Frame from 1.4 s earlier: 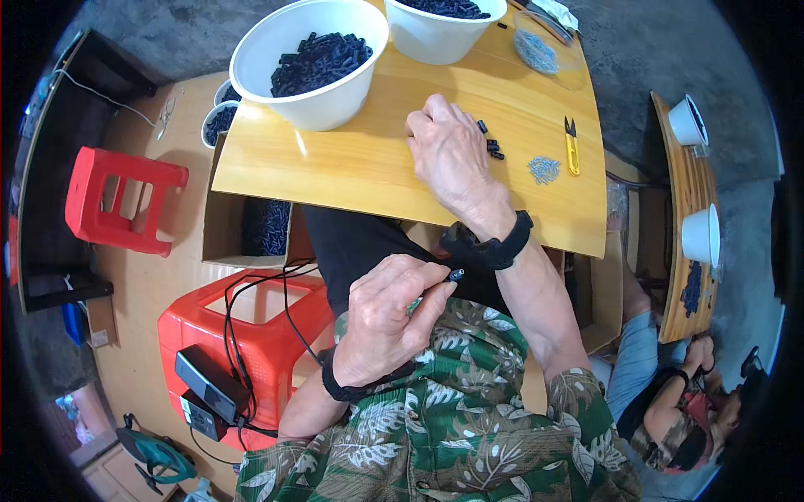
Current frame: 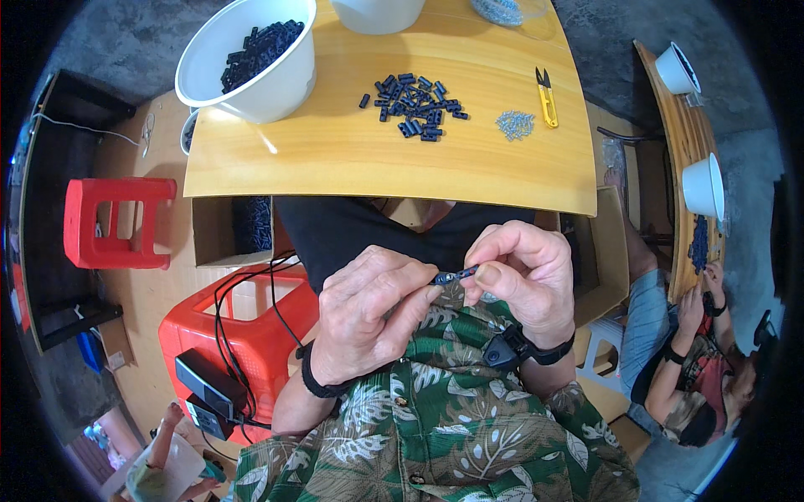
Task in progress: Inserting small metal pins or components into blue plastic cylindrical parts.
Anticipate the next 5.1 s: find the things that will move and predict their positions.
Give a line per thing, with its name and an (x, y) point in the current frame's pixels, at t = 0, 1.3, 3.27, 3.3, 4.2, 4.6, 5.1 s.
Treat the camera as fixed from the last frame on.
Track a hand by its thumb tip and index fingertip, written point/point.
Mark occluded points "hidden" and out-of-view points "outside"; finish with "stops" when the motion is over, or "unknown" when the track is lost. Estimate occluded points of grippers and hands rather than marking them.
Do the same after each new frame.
blue plastic insert piece: (467, 272) (448, 278) hidden hidden hidden hidden hidden
left hand: (434, 291)/(432, 274) (428, 289)/(429, 271) (442, 304)/(450, 281) (442, 305)/(450, 282) (226, 220)/(233, 209) (244, 213)/(248, 198) (362, 220)/(367, 204)
right hand: (477, 269)/(471, 263) (456, 276)/(454, 273) (452, 313)/(406, 271) (455, 315)/(407, 273) (475, 146)/(476, 159) (452, 148)/(453, 147) (440, 148)/(443, 142)

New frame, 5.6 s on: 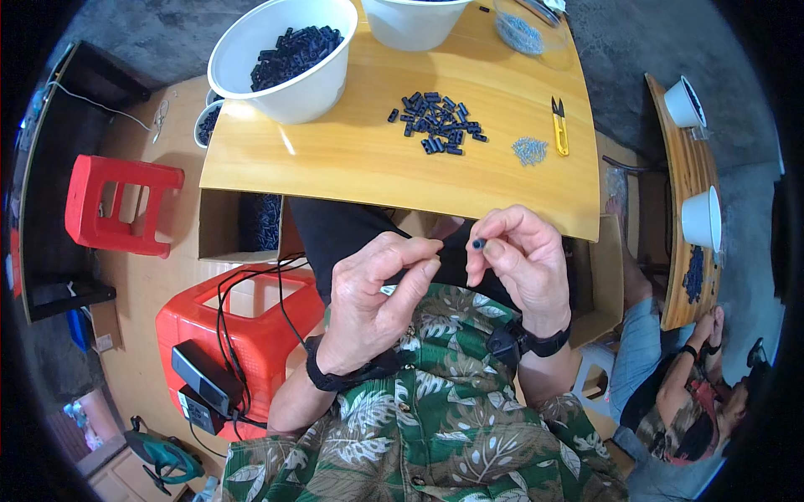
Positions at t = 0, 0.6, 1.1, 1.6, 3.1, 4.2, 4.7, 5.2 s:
blue plastic cylinder: (479, 243) (465, 270) (471, 262) (458, 256) (473, 260) (460, 259) (469, 269) (479, 293)
small metal pin: hidden hidden hidden hidden hidden hidden (515, 223) (511, 282)
left hand: (429, 261)/(434, 244) (452, 286)/(457, 265) (454, 283)/(453, 261) (436, 270)/(435, 258) (453, 269)/(452, 258) (443, 268)/(439, 257) (450, 274)/(446, 263) (463, 302)/(465, 288)
right hand: (490, 242)/(482, 233) (468, 267)/(462, 264) (485, 251)/(466, 249) (468, 251)/(469, 236) (535, 180)/(537, 179) (515, 161)/(514, 160) (518, 221)/(513, 215) (519, 278)/(514, 278)

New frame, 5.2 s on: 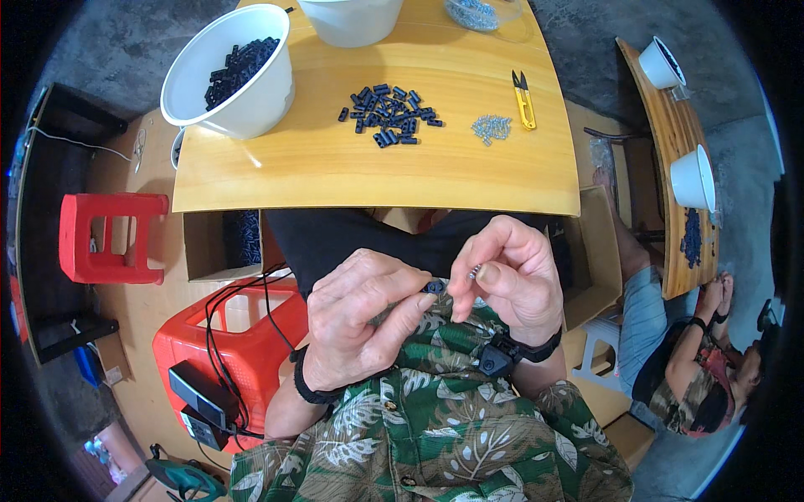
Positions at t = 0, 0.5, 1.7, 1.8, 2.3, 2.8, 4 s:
blue plastic cylinder: (433, 287) (440, 292) (432, 286) (438, 292) (434, 289) (398, 256) (399, 258)
small metal pin: (474, 271) (457, 287) (440, 287) (442, 291) (422, 271) (403, 253) (405, 255)
left hand: (427, 297)/(425, 283) (433, 301)/(430, 287) (422, 296)/(422, 277) (427, 299)/(425, 285) (424, 297)/(426, 280) (394, 266)/(387, 254) (396, 266)/(386, 257)
right hand: (483, 266)/(477, 267) (459, 295)/(463, 281) (444, 295)/(448, 281) (449, 291)/(448, 281) (444, 282)/(446, 269) (423, 201)/(423, 202) (411, 136)/(411, 138)

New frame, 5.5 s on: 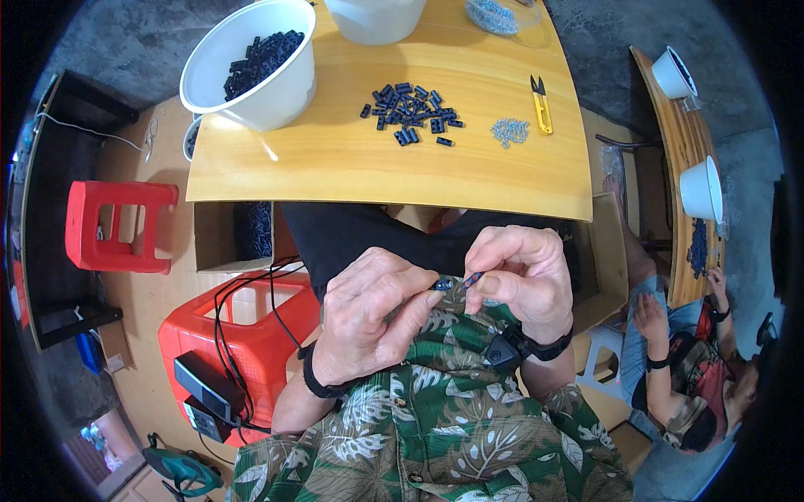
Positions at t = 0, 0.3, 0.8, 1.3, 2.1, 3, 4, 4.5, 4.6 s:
blue plastic insert piece: (472, 280) (468, 283) (460, 292) (453, 290) (439, 277) (449, 278) (454, 293) hidden hidden
right hand: (480, 282)/(473, 267) (476, 292)/(476, 276) (470, 294)/(472, 281) (461, 299)/(463, 289) (450, 286)/(447, 278) (455, 277)/(452, 275) (449, 305)/(423, 281) (455, 306)/(408, 273) (449, 308)/(406, 273)

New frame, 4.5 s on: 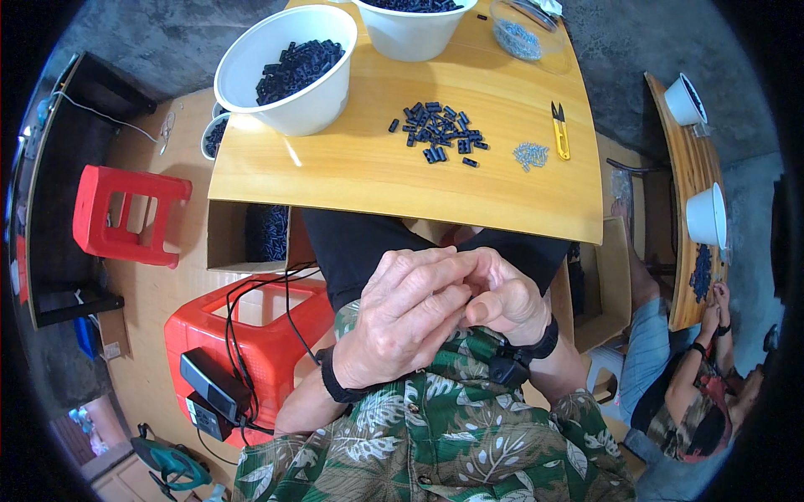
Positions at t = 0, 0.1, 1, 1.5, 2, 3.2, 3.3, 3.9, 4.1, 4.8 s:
blue plastic cylinder: (470, 162) (470, 162) (470, 162) (470, 162) (488, 199) (460, 286) (460, 286) (461, 282) (459, 285) (446, 271)
left hand: (463, 311)/(467, 289) (462, 311)/(466, 288) (252, 228)/(259, 220) (256, 220)/(263, 205) (399, 250)/(405, 233) (454, 299)/(455, 281) (453, 298)/(454, 280) (449, 294)/(452, 273) (450, 297)/(454, 277) (439, 279)/(438, 271)
right hand: (475, 317)/(432, 284) (470, 319)/(430, 284) (495, 170)/(493, 180) (481, 168)/(482, 161) (495, 200)/(490, 193) (466, 296)/(470, 279) (466, 295)/(472, 279) (469, 286)/(474, 276) (464, 291)/(471, 280) (504, 183)/(522, 140)

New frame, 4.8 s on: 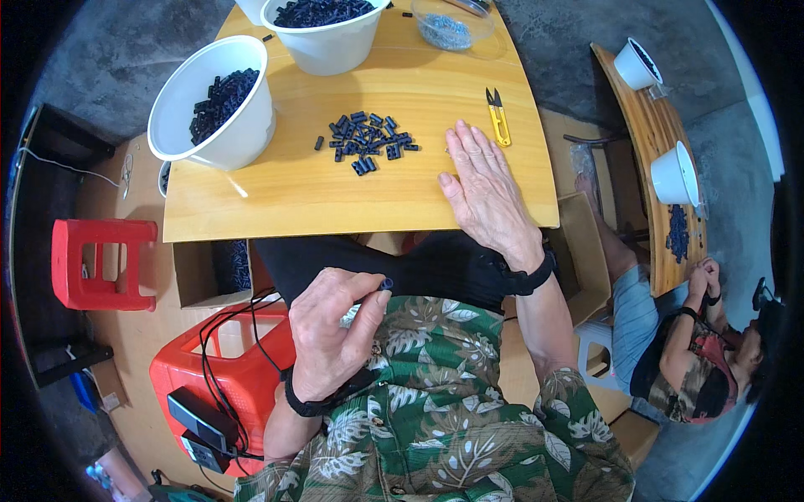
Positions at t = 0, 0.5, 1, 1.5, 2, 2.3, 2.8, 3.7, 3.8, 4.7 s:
blue plastic cylinder: (386, 284) (390, 283) (388, 284) (389, 284) (405, 302) (406, 309) (407, 310) (409, 312) stops
small metal pin: hidden (486, 139) (486, 139) (470, 194) (442, 280) (431, 300) (436, 298) (426, 308) (426, 309) (422, 313)
left hand: (383, 292)/(379, 284) (385, 292)/(380, 282) (383, 293)/(379, 286) (384, 292)/(379, 283) (403, 312)/(397, 297) (404, 319)/(401, 304) unknown
right hand: (445, 180)/(458, 133) (429, 205)/(442, 150) (497, 145)/(497, 138) (488, 143)/(487, 136) (448, 282)/(440, 269) (435, 300)/(422, 290) (440, 297)/(433, 288) (429, 313)/(430, 303) stops

